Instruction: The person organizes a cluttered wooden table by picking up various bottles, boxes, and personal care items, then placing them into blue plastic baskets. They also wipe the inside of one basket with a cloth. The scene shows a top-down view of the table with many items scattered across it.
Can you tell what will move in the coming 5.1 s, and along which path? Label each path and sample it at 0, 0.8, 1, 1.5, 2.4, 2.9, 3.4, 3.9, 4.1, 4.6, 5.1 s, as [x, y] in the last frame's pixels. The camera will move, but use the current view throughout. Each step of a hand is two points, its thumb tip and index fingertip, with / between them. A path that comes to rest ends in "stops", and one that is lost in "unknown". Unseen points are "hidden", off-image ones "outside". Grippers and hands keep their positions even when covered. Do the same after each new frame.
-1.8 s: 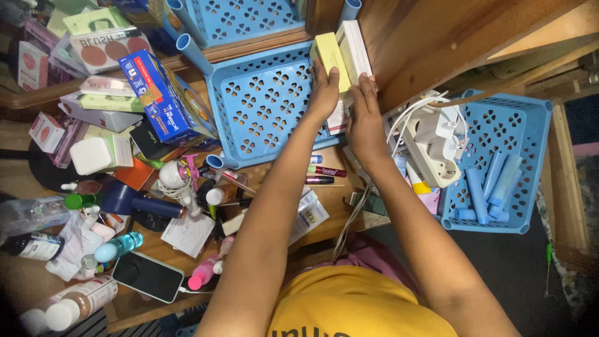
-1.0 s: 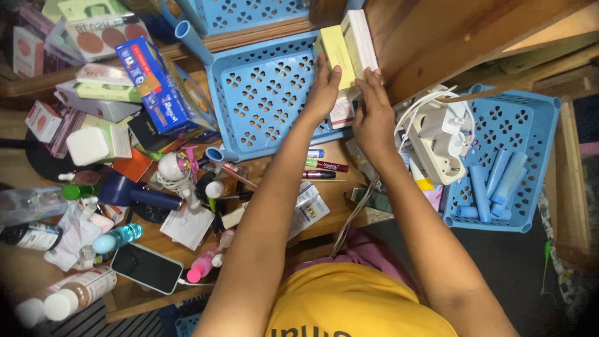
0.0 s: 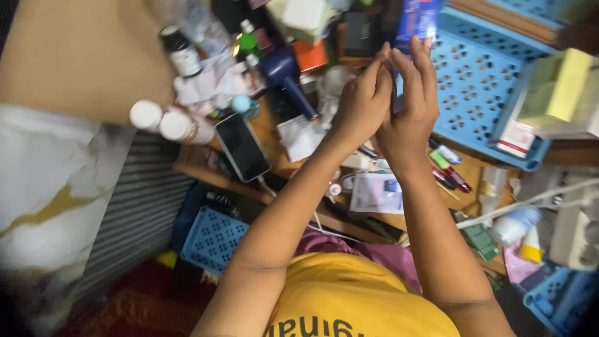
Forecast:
black bottle with white label: [182, 52] [182, 52] [182, 52] [182, 52] [184, 42] [228, 77] [351, 129] [409, 151] [433, 166] [490, 213] [589, 286]
left hand: [387, 69]/[389, 44] [295, 162]/[281, 121] [293, 163]/[284, 120] [292, 160]/[285, 121] [204, 55]/[171, 48] [238, 93]/[212, 60] [334, 146]/[346, 112] [407, 157]/[415, 131] [432, 181]/[441, 150] [494, 247]/[505, 221] outside
right hand: [385, 78]/[396, 51] [321, 103]/[315, 86] [318, 108]/[314, 91] [302, 138]/[297, 122] [301, 128]/[300, 112] [289, 107]/[299, 74] [400, 90]/[358, 112] [444, 133]/[422, 138] [466, 139]/[453, 162] [526, 196]/[533, 222] outside

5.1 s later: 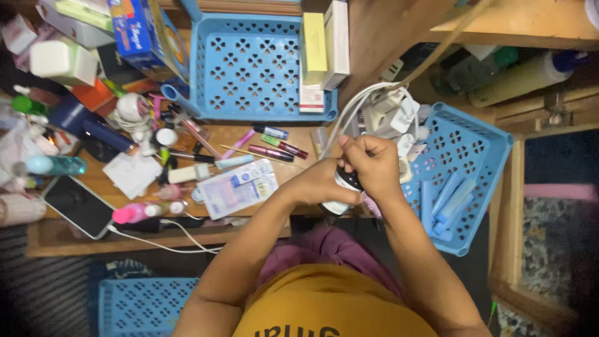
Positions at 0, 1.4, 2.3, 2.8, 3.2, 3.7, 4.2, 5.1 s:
black bottle with white label: [343, 187] [304, 144] hidden hidden [319, 125] stops
peach supplement bottle with white cap: [19, 208] [19, 208] [19, 208] [19, 208] [19, 208] [44, 198] [61, 206] [211, 142]
left hand: [358, 201]/[356, 182] [299, 158]/[295, 138] [297, 145]/[296, 126] [231, 149]/[224, 124] [90, 169]/[20, 173] [39, 194]/outside outside/[2, 213] [196, 183]/[134, 129]
right hand: [344, 140]/[353, 165] [307, 158]/[299, 136] [305, 151]/[299, 136] [234, 151]/[222, 139] [89, 175]/[71, 167] [31, 194]/[15, 186] outside [125, 163]/[140, 112]

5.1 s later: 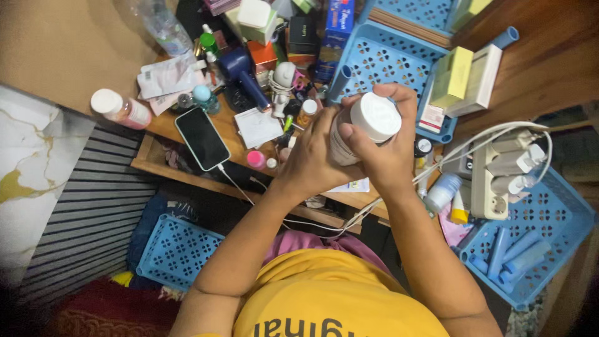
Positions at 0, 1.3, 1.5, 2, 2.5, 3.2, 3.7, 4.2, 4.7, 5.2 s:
peach supplement bottle with white cap: [363, 129] [393, 44] [387, 28] [385, 11] [385, 29] stops
pink supplement bottle with white cap: [122, 109] [122, 109] [122, 109] [122, 109] [122, 109] [104, 112] [108, 79] [331, 5] [421, 56] [416, 42]
left hand: [369, 164]/[348, 97] [382, 75]/[379, 68] [381, 68]/[377, 53] [376, 53]/[380, 43] [297, 36]/[285, 0] [121, 109]/[66, 126] [116, 74]/[62, 70] [324, 31]/outside [394, 82]/[378, 68] [398, 61]/[377, 55]
right hand: [343, 125]/[378, 87] [395, 42]/[413, 18] [390, 31]/outside [382, 32]/outside outside [116, 112]/[88, 76] [111, 96]/[85, 49] [302, 28]/outside [414, 63]/[444, 39] [411, 42]/[436, 21]

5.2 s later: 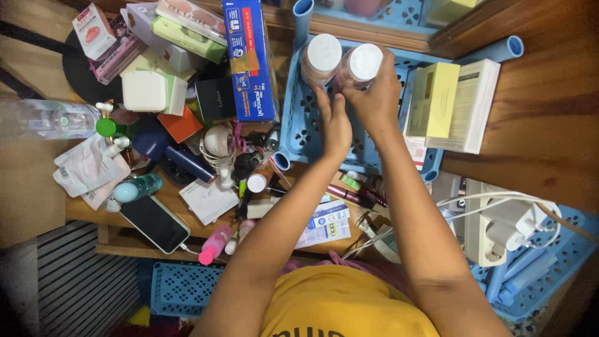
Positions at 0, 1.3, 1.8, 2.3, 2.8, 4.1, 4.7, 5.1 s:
teal bottle with round blue cap: [137, 188] [137, 188] [137, 188] [137, 188] [137, 188] [125, 178] [164, 166] [245, 182]
clear perfume bottle with silver cap: [114, 203] [114, 203] [114, 203] [114, 203] [114, 203] [97, 196] [99, 182] [169, 195]
left hand: [339, 95]/[316, 84] [351, 200]/[338, 153] [283, 239]/[273, 192] [191, 217]/[163, 182] [154, 221]/[138, 195] [101, 205]/[74, 195] [84, 200]/[76, 189] [132, 224]/[152, 202]
right hand: [346, 80]/[372, 50] [336, 133]/[405, 80] [281, 179]/[317, 121] [198, 217]/[203, 161] [147, 226]/[127, 191] [86, 222]/[64, 197] [106, 221]/[112, 192] [198, 256]/[210, 230]

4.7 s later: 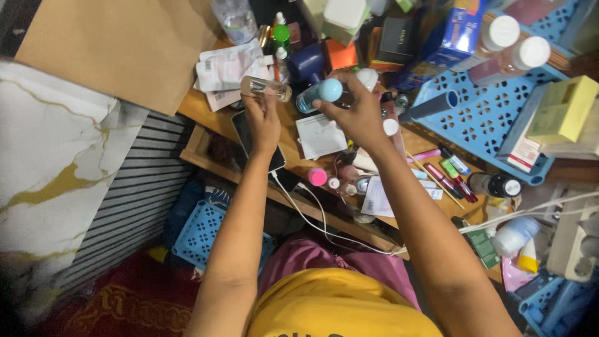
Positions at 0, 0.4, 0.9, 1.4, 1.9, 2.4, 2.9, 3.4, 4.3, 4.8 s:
teal bottle with round blue cap: [319, 95] [411, 123] [523, 200] [475, 225] [471, 225] [478, 228] [474, 235] stops
clear perfume bottle with silver cap: [266, 89] [355, 108] [468, 167] [469, 209] [453, 213] [457, 225] [447, 230] stops
pink baby wipes pack: [517, 273] [517, 273] [517, 273] [517, 273] [517, 273] [517, 273] [517, 273] [514, 288] [496, 288] [503, 300]
blue plastic basket holding blue tubes: [562, 307] [562, 307] [562, 307] [562, 307] [562, 307] [562, 307] [562, 307] outside outside outside
left hand: [270, 93]/[259, 84] [356, 108]/[368, 99] [496, 167]/[515, 173] [514, 214]/[511, 211] [486, 239]/[471, 217] [494, 254]/[487, 231] outside/[531, 333] [536, 327]/[534, 336] [499, 313]/[501, 316] [488, 306]/[485, 313]
right hand: [317, 105]/[330, 82] [440, 139]/[459, 119] [570, 232]/[594, 215] [508, 254]/[517, 237] [513, 257]/[522, 243] [530, 274]/[554, 258] outside outside outside outside

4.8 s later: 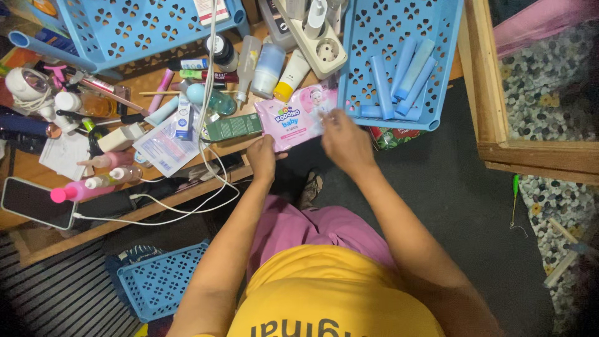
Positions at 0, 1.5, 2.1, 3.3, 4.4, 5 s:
pink baby wipes pack: [296, 117] [272, 108] [259, 116] [265, 110] [274, 109] [277, 109]
left hand: [270, 137]/[278, 143] [260, 117]/[283, 126] [218, 111]/[252, 96] [241, 120]/[268, 112] [255, 124]/[285, 111] [259, 121]/[287, 112]
right hand: [325, 131]/[322, 116] [285, 130]/[273, 117] [264, 139]/[272, 104] [259, 122]/[259, 111] [273, 110]/[278, 105] [280, 113]/[286, 110]

